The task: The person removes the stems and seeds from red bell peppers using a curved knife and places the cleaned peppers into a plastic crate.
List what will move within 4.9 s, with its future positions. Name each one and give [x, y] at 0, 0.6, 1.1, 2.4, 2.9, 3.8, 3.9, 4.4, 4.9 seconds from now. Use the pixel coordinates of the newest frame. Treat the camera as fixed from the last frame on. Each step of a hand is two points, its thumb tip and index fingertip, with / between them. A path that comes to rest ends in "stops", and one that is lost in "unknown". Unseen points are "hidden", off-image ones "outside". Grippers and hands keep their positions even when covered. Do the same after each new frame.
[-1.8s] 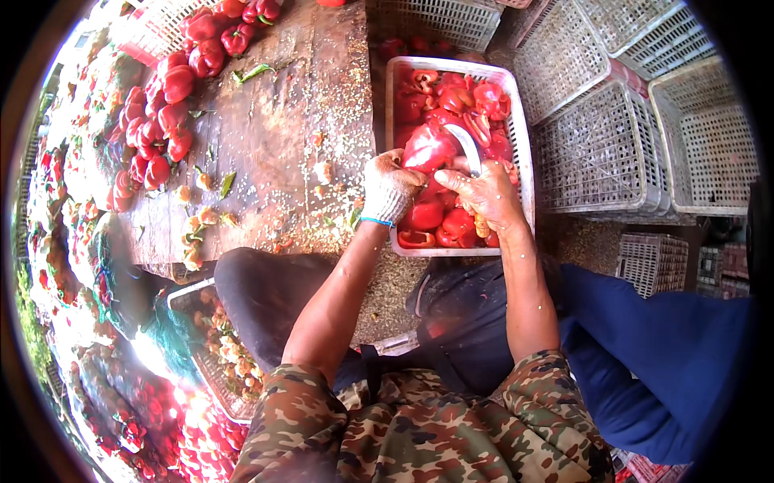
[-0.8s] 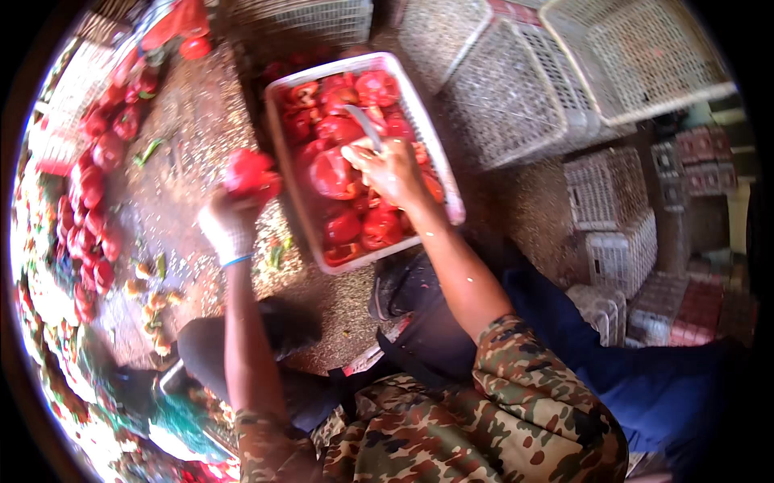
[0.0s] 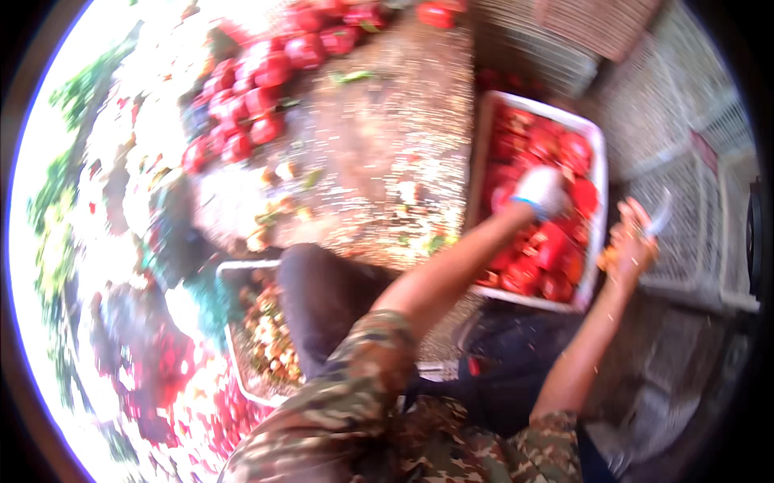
curved knife: [647, 231] [529, 195] [438, 198] [478, 204] [430, 204] [521, 215] [532, 210] [521, 200] [535, 230]
red bell pepper with green stem: hidden hidden [267, 126] [402, 200] [382, 224] [470, 213] [472, 223] [472, 232] [472, 240]
left hand: [563, 210]/[553, 201] [284, 138]/[275, 122] [267, 135]/[260, 130] [387, 189]/[391, 171] [375, 213]/[382, 197] [456, 211]/[457, 185] [461, 222]/[466, 194] [478, 230]/[474, 205] [458, 209]/[459, 204]
right hand: [626, 208]/[629, 201] [501, 204]/[499, 195] [419, 205]/[424, 213] [440, 204]/[445, 193] [393, 241]/[396, 192] [479, 225]/[493, 183] [491, 226]/[501, 190] [485, 229]/[498, 210] [495, 245]/[496, 229]

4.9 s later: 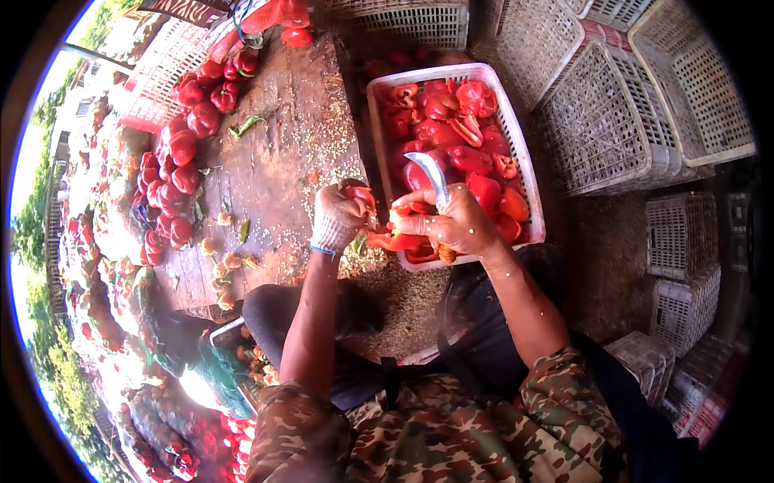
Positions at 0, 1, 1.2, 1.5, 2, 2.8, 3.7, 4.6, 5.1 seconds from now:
curved knife: [439, 190] [482, 159] [497, 156] [498, 156] [473, 164] [450, 171] [424, 153] [455, 161] [307, 194]
red bell pepper with green stem: [387, 223] [442, 173] [439, 177] [427, 176] hidden hidden hidden hidden hidden
pepper core with stem: hidden hidden hidden [454, 160] [437, 168] [413, 179] [275, 199] hidden hidden
red bell pepper with green patch: [180, 231] [180, 231] [180, 231] [180, 231] [180, 231] [180, 231] [180, 231] [176, 234] [259, 209]
left hand: [371, 200]/[371, 195] [443, 189]/[429, 186] [426, 187]/[414, 178] [422, 141]/[406, 118] [430, 188]/[436, 183] [403, 178]/[409, 169] [274, 207]/[271, 203] [188, 235]/[181, 231] [288, 227]/[241, 179]
right hand: [402, 220]/[401, 205] [438, 165]/[444, 153] [452, 158]/[452, 151] [461, 150]/[458, 148] [437, 174]/[437, 180] [409, 197]/[414, 170] [404, 176]/[401, 165] [439, 180]/[441, 169] [289, 191]/[297, 205]

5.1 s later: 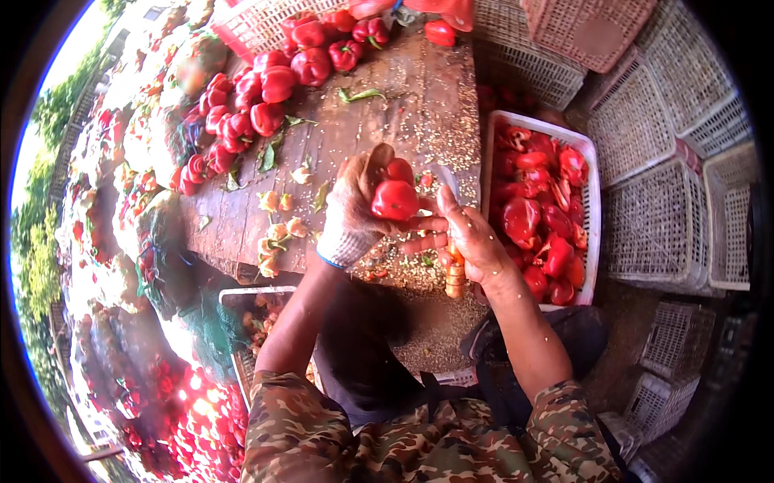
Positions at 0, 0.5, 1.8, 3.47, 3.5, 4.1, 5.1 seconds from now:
curved knife: [452, 203] [549, 276] [499, 277] [496, 267] [502, 265] [539, 264] [522, 266]
red bell pepper with green patch: [394, 193] [502, 265] [460, 233] [475, 245] [470, 243] [510, 253] [494, 275]
left hand: [409, 223]/[384, 152] [483, 279]/[492, 214] [454, 263]/[454, 266] [462, 246]/[470, 253] [464, 246]/[469, 251] [511, 268]/[487, 220] [486, 272]/[481, 251]
right hand: [448, 194]/[424, 205] [501, 295]/[525, 240] [493, 281]/[496, 267] [496, 272]/[508, 267] [499, 272]/[511, 265] [508, 284]/[511, 233] [502, 288]/[489, 266]

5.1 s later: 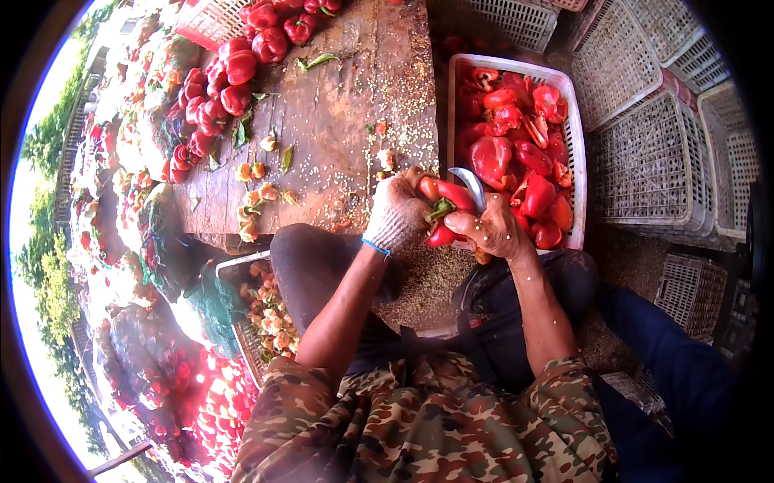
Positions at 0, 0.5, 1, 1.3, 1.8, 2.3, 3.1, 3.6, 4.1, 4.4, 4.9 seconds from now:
curved knife: [476, 198] [486, 194] [520, 189] [502, 225] [497, 181] [512, 180] [464, 176] [533, 183] [597, 192] [597, 185] [513, 171]
red bell pepper with green patch: [447, 210] [447, 211] [483, 190] [491, 186] [466, 171] [455, 189] [428, 170] [429, 156] hidden hidden hidden
pepper core with stem: hidden [451, 203] [494, 178] [499, 175] [476, 163] [461, 185] hidden hidden [572, 168] [568, 162] [368, 161]
left hand: [440, 208]/[434, 187] [428, 209]/[430, 192] [388, 168]/[387, 158] [358, 130]/[359, 135] [281, 47]/[312, 50] [437, 190]/[446, 175] [431, 180]/[435, 160] [428, 164]/[429, 151] [492, 147]/[487, 105] [500, 142]/[492, 112] [496, 170]/[502, 163]
right hand: [454, 223]/[443, 202] [466, 212]/[448, 208] [502, 192]/[477, 173] [510, 189]/[490, 180] [481, 181]/[475, 170] [468, 196]/[468, 163] [453, 199]/[468, 186] [525, 170]/[532, 162] [578, 166]/[571, 162] [578, 162]/[566, 161] [499, 184]/[506, 149]

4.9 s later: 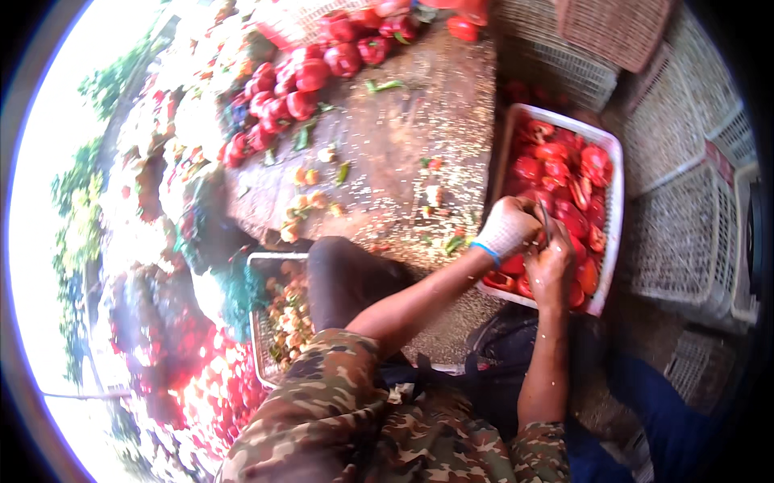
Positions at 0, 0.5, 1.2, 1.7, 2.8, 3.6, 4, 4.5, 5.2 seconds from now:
curved knife: [547, 229] [529, 228] [408, 110] [360, 85] [297, 203] [282, 215] [407, 166] [435, 169] [353, 88]
pepper core with stem: [415, 195] [298, 184] hidden hidden hidden hidden hidden hidden hidden
green pepper leaf: [383, 86] [383, 86] [383, 86] [355, 95] hidden hidden hidden hidden hidden
broad red bell pepper: hidden [291, 108] [291, 108] [291, 108] [291, 108] [291, 108] [291, 108] [291, 108] [323, 112]
left hand: [531, 225]/[539, 220] [303, 190]/[300, 178] [303, 161]/[283, 147] [309, 146]/[304, 129] [255, 291]/[261, 281] [250, 299]/[247, 288] [262, 174]/[258, 170] [289, 108]/[291, 101] [297, 89]/[300, 84]
right hand: [531, 240]/[543, 207] [504, 242]/[516, 217] [390, 126]/[407, 100] [368, 97]/[369, 91] [303, 222]/[303, 207] [285, 232]/[285, 220] [397, 173]/[400, 170] [414, 178]/[417, 172] [337, 111]/[357, 85]

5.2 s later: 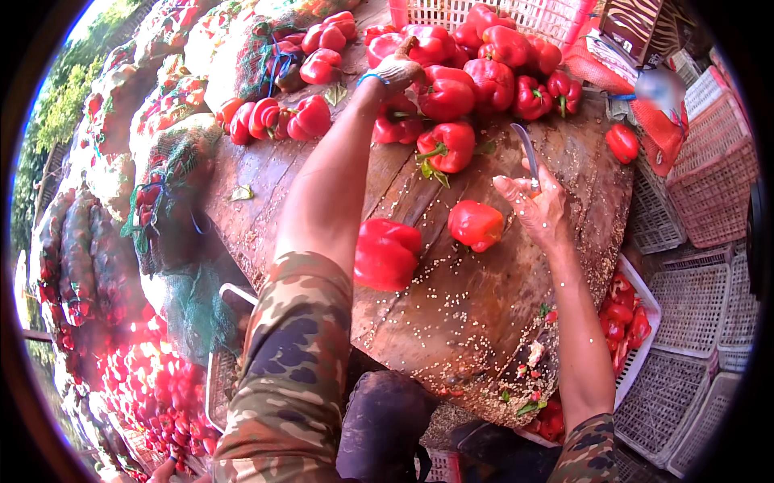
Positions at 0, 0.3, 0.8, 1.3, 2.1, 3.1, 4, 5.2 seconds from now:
curved knife: [531, 162] [527, 134] [535, 202] [545, 286] hidden [578, 460] [556, 455] [575, 465]
orange-red bell pepper: [475, 225] [475, 225] [487, 264] [444, 350] stops
broad red bell pepper: [447, 146] [460, 149] [498, 203] [470, 273] [484, 284] [540, 448] [530, 414] [539, 452]
red bell pepper: [445, 92] [459, 97] [444, 204] [463, 223] stops
dark red bell pepper: [490, 83] [490, 83] [552, 147] [558, 157] stops
red bell pepper: hidden hidden [513, 90] [539, 191] stops
red bell pepper: [397, 123] [396, 124] [395, 127] [395, 127] [490, 176] stops
red bell pepper: [310, 118] [310, 118] [310, 118] [310, 118] [446, 170] [436, 191] stops
red bell pepper: [269, 120] [269, 120] [269, 120] [268, 122] [400, 223] [408, 245] stops
left hand: [412, 79]/[417, 74] [450, 66]/[445, 76] [508, 172]/[517, 157] [303, 99]/[304, 90] [437, 191]/[445, 145] [513, 469]/[549, 404] [529, 415]/[535, 382] [530, 461]/[538, 425]
right hand: [498, 183]/[526, 152] [491, 150]/[522, 121] [497, 235]/[533, 183] [508, 319]/[544, 258] [489, 314]/[508, 261] [542, 482]/[546, 455] [551, 470]/[529, 466] [537, 480]/[567, 453]

